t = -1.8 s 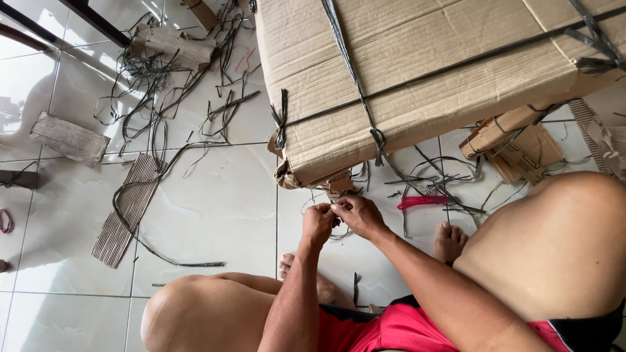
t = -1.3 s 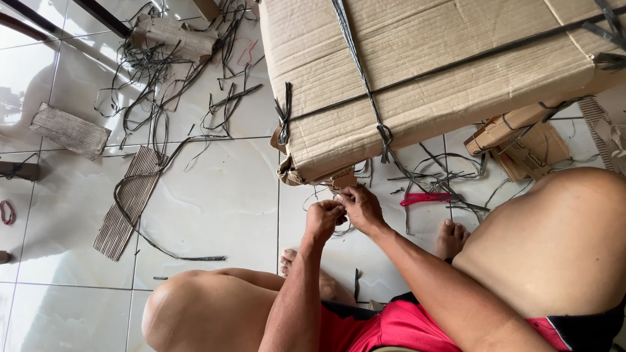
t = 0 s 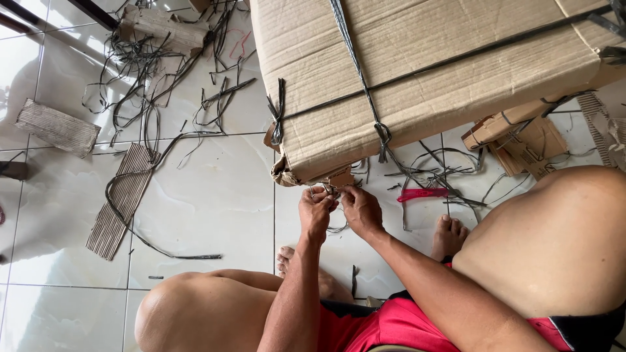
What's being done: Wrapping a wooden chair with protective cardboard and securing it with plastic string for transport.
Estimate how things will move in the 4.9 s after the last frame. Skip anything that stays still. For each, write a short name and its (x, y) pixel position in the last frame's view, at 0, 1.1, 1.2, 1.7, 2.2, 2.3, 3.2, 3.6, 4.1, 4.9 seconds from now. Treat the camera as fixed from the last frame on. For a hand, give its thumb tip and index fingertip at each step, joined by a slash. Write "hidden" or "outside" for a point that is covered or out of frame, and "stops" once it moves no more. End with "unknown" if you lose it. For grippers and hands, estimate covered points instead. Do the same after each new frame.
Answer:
left hand: (332, 197)/(323, 190) (338, 201)/(330, 190) (337, 201)/(329, 190) (339, 201)/(337, 194) (341, 201)/(341, 197) (341, 202)/(341, 198) (333, 201)/(337, 199) (334, 201)/(337, 199) (334, 201)/(337, 199) (322, 190)/(323, 188)

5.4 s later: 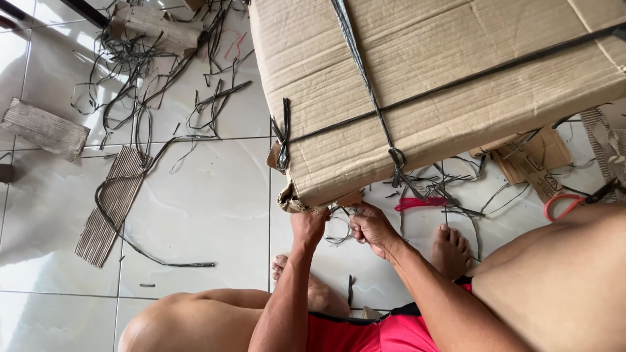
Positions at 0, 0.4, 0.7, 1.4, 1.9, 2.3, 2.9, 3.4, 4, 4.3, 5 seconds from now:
left hand: (328, 208)/(329, 209) (324, 207)/(325, 216) (320, 198)/(321, 206) (323, 195)/(324, 199) (324, 199)/(325, 200) (322, 198)/(326, 194) (327, 207)/(332, 206) (324, 210)/(328, 214) (338, 208)/(337, 209) (334, 210)/(333, 207) (334, 210)/(337, 218)
right hand: (351, 218)/(345, 207) (349, 223)/(336, 211) (341, 223)/(327, 214) (343, 233)/(334, 234) (338, 205)/(336, 209) (335, 211)/(339, 220) (342, 222)/(336, 219) (345, 221)/(340, 220) (335, 223)/(333, 231) (341, 225)/(337, 224) (347, 207)/(339, 212)

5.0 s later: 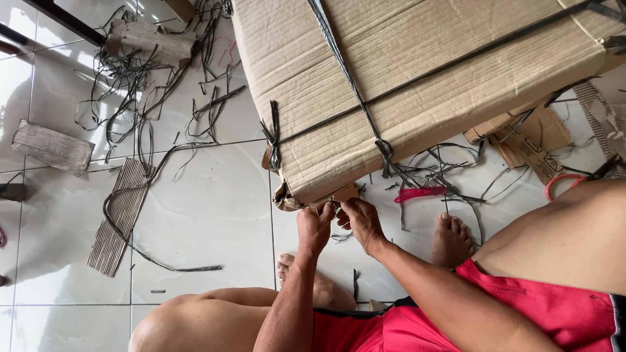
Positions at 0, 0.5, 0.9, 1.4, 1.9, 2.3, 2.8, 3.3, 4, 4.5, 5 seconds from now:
left hand: (332, 204)/(336, 212) (329, 200)/(330, 205) (334, 200)/(333, 214) (331, 201)/(332, 209) (330, 207)/(325, 207) (323, 215)/(330, 209) (323, 212)/(330, 208) (321, 214)/(322, 196) (312, 206)/(309, 195) (312, 203)/(305, 195) (315, 201)/(304, 194)
right hand: (344, 201)/(337, 206) (336, 204)/(337, 210) (332, 202)/(337, 209) (332, 204)/(331, 211) (332, 206)/(333, 214) (335, 206)/(334, 215) (333, 205)/(335, 216) (336, 203)/(335, 213) stops

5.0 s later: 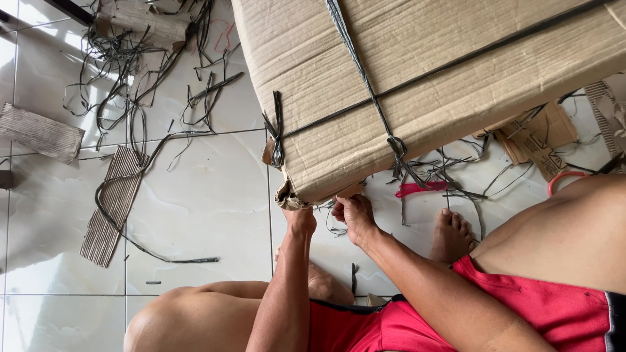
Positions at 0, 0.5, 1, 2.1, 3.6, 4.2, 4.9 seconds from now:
cardboard-wrapped chair: (420, 45) (420, 45) (437, 11) (419, 37) outside stops
long black plastic string: hidden hidden hidden hidden (586, 122) (570, 92) (493, 97)
left hand: (313, 191)/(301, 184) (234, 122)/(263, 122) (289, 71)/(284, 70) (297, 74)/(296, 80) (570, 221)/(537, 108) (346, 160)/(354, 203) (182, 146)/(184, 173)
right hand: (337, 193)/(336, 200) (370, 174)/(374, 170) (532, 90)/(534, 70) (421, 166)/(423, 169) (601, 126)/(561, 111) outside outside

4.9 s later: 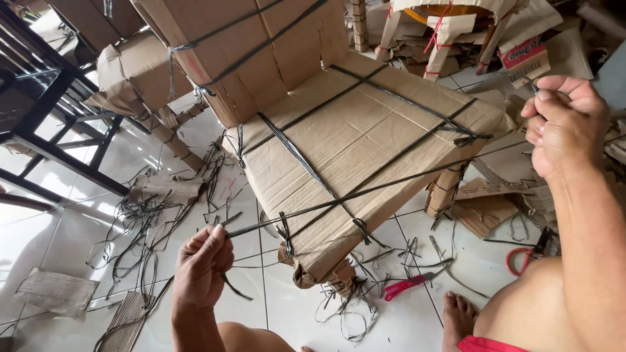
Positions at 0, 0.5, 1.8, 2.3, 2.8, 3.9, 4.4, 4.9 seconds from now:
long black plastic string: (372, 190) (361, 202) (345, 191) (333, 178) (333, 188) (353, 182) (347, 167) (297, 178)
left hand: (219, 233)/(219, 248) (203, 247)/(213, 248) (251, 231)/(250, 239) (196, 220)/(200, 226) (256, 220)/(233, 197) (267, 227)/(268, 231) (231, 216)/(237, 226) (197, 195)/(206, 200)
right hand: (538, 95)/(543, 83) (511, 125)/(500, 117) (438, 152)/(441, 159) (460, 137)/(463, 141) (408, 182)/(412, 192) (432, 134)/(435, 144) (448, 111)/(449, 122) (344, 225)/(328, 208)

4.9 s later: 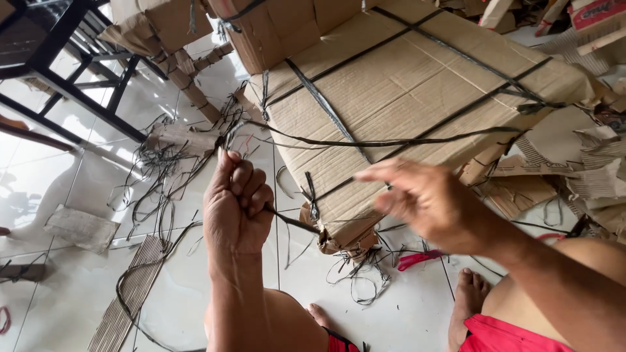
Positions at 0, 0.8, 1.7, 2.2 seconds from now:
long black plastic string: (328, 143) (323, 124) (384, 183) (354, 149)
left hand: (220, 155)/(231, 160) (190, 82)/(208, 87) (360, 189)/(367, 197) (253, 170)/(261, 179)
right hand: (382, 197)/(362, 178) (361, 240)/(331, 208) (394, 219)/(377, 185) (448, 134)/(442, 152)

